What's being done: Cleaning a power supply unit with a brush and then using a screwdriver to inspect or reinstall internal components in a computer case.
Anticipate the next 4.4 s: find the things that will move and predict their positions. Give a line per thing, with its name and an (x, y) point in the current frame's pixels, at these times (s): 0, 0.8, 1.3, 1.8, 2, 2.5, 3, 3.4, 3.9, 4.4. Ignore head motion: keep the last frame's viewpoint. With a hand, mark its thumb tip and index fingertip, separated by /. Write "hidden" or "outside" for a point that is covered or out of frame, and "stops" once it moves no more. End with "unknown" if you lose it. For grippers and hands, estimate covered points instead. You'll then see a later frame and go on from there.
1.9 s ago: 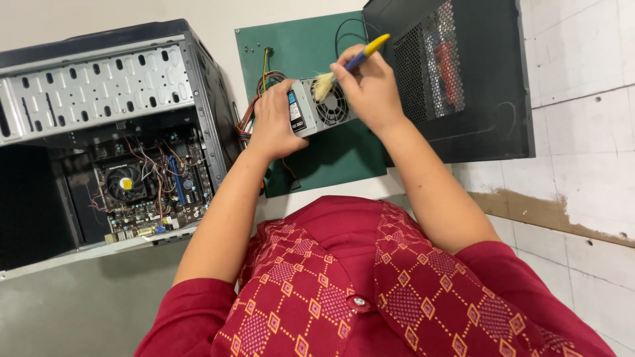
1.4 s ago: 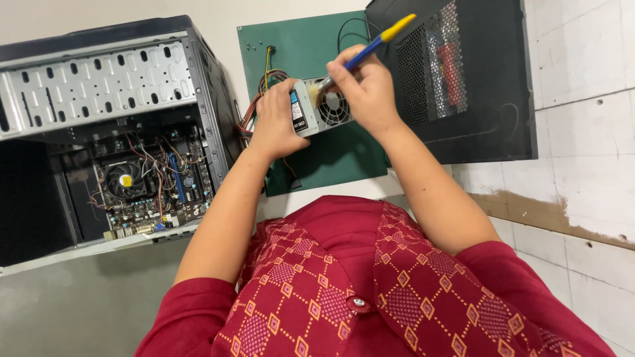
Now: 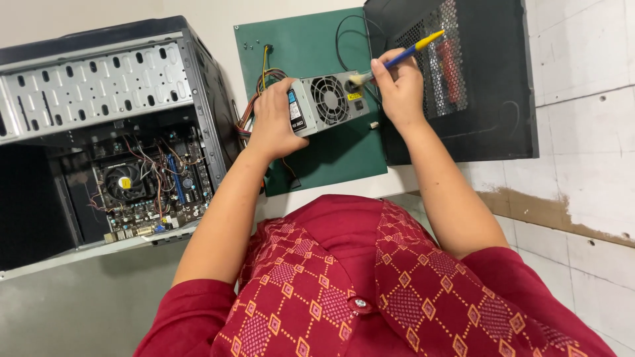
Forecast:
blue and yellow paintbrush: (393, 60) (413, 68) (383, 86) (394, 89) (379, 111) (399, 86) (390, 90) (397, 93) (403, 95) (398, 99)
right hand: (376, 62)/(378, 67) (396, 65)/(398, 69) (369, 86)/(370, 88) (382, 84)/(383, 86) (355, 108)/(356, 106) (376, 87)/(371, 85) (376, 92)/(382, 90) (372, 93)/(377, 92) (376, 97)/(377, 98) (373, 103)/(375, 97)

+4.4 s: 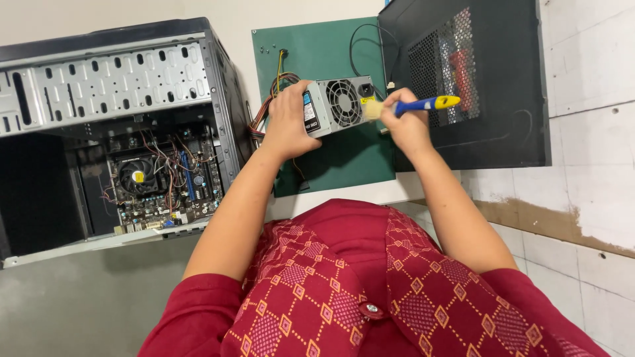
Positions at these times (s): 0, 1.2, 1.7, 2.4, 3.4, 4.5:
blue and yellow paintbrush: (409, 106) (410, 100) (409, 114) (404, 94) (397, 87) (387, 88)
right hand: (384, 109)/(385, 103) (372, 102)/(377, 101) (385, 101)/(386, 92) (377, 95)/(375, 91) (353, 93)/(344, 82) (335, 109)/(329, 105)

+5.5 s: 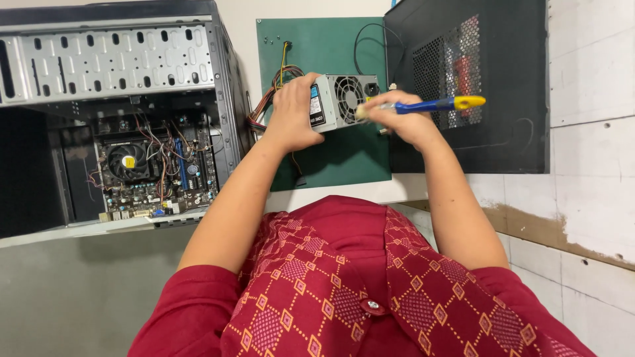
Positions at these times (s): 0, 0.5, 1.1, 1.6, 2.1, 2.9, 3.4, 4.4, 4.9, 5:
grey power supply unit with cables: (343, 101) (343, 102) (344, 102) (344, 102) (346, 94) (337, 97) stops
blue and yellow paintbrush: (417, 107) (399, 120) (410, 116) (408, 120) (405, 127) (401, 109) (364, 163) (400, 117) (369, 142) (375, 136)
left hand: (318, 138)/(318, 76) (317, 138)/(318, 76) (317, 138)/(317, 77) (317, 138)/(318, 76) (340, 133)/(318, 61) (340, 111)/(299, 54) (338, 103)/(295, 53) (332, 95)/(295, 54) stops
right hand: (368, 115)/(365, 105) (359, 114)/(365, 114) (371, 107)/(376, 110) (373, 108)/(377, 111) (391, 128)/(391, 122) (401, 135)/(407, 108) (369, 182)/(368, 159) (400, 144)/(407, 116) (379, 164)/(374, 141) (383, 161)/(381, 136)

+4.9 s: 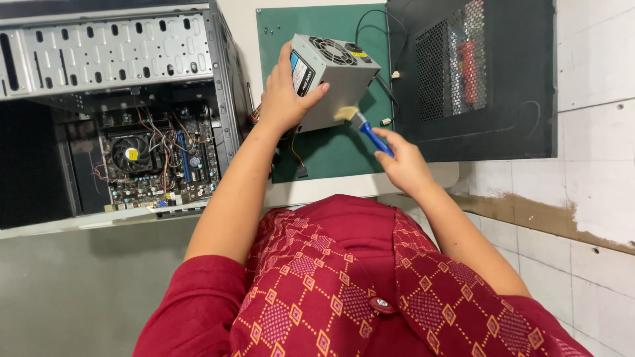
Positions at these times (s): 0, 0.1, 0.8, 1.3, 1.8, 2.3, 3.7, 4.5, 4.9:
grey power supply unit with cables: (330, 83) (329, 83) (330, 82) (331, 82) (334, 83) (347, 95) (367, 105) (359, 116) (342, 127)
blue and yellow paintbrush: (368, 131) (374, 125) (347, 117) (340, 138) (335, 157) (391, 116) (403, 149) (403, 154) (399, 131)
left hand: (325, 85)/(290, 43) (325, 84)/(288, 44) (323, 77)/(290, 39) (323, 76)/(289, 40) (328, 86)/(293, 43) (353, 131)/(327, 64) (371, 152)/(398, 116) (315, 82)/(313, 85) (291, 95)/(295, 97)
right hand: (378, 154)/(373, 130) (382, 150)/(380, 124) (355, 146)/(353, 119) (352, 162)/(347, 137) (350, 179)/(342, 158) (392, 129)/(393, 113) (388, 155)/(398, 135) (382, 163)/(394, 139) (384, 156)/(389, 127)

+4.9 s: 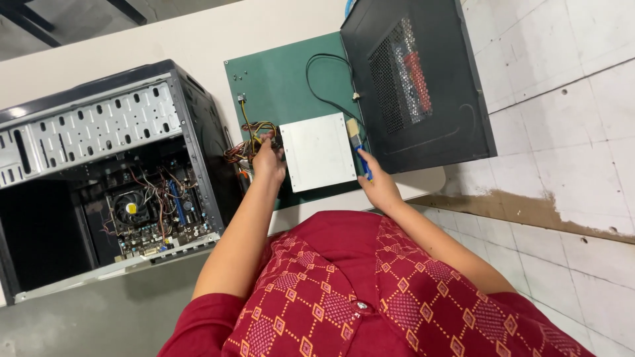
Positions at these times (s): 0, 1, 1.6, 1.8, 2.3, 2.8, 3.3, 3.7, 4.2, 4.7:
blue and yellow paintbrush: (360, 152) (359, 147) (361, 135) (341, 132) (306, 143) (236, 147) (218, 133) (240, 133) (246, 160) (275, 213)
orange and black screwdriver: (243, 172) (243, 172) (243, 172) (234, 153) (212, 111) (104, 159) (244, 142) (391, 130) (390, 147) (390, 146)
left hand: (265, 133)/(271, 133) (237, 139)/(235, 136) (244, 135)/(244, 136) (241, 130)/(239, 131) (212, 95)/(212, 90) (102, 150)/(107, 143) (221, 138)/(219, 137) (249, 151)/(237, 145) (241, 183)/(242, 165) (267, 232)/(269, 215)
right hand: (357, 176)/(358, 147) (366, 178)/(356, 165) (366, 168)/(356, 156) (349, 164)/(339, 154) (327, 174)/(316, 173) (257, 181)/(240, 163) (296, 144)/(272, 144) (381, 121)/(378, 126) (373, 143)/(374, 150) (378, 137)/(377, 146)

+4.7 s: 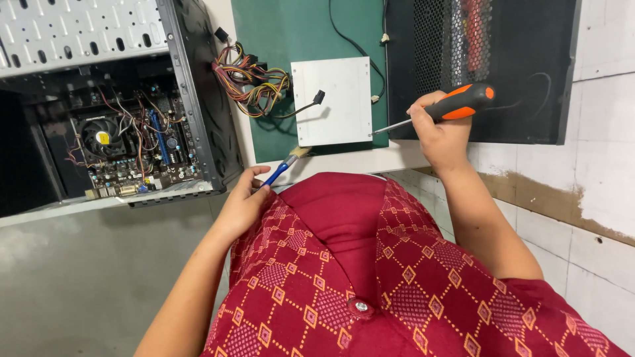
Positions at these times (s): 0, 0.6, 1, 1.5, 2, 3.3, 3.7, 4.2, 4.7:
blue and yellow paintbrush: (279, 172) (264, 155) (254, 139) (249, 132) stops
orange and black screwdriver: (427, 114) (428, 117) (426, 120) (425, 120) (425, 120) (422, 126) (414, 124) (422, 121) (415, 136)
left hand: (267, 190)/(270, 172) (263, 185)/(254, 162) (261, 161)/(259, 139) (302, 155)/(311, 133) (303, 137)/(338, 131) stops
right hand: (415, 101)/(412, 112) (415, 105)/(412, 113) (413, 109)/(411, 119) (422, 108)/(433, 92) (435, 104)/(464, 96) (424, 126)/(441, 123) (424, 123)/(444, 96) (436, 108)/(474, 95) (435, 150)/(440, 149)

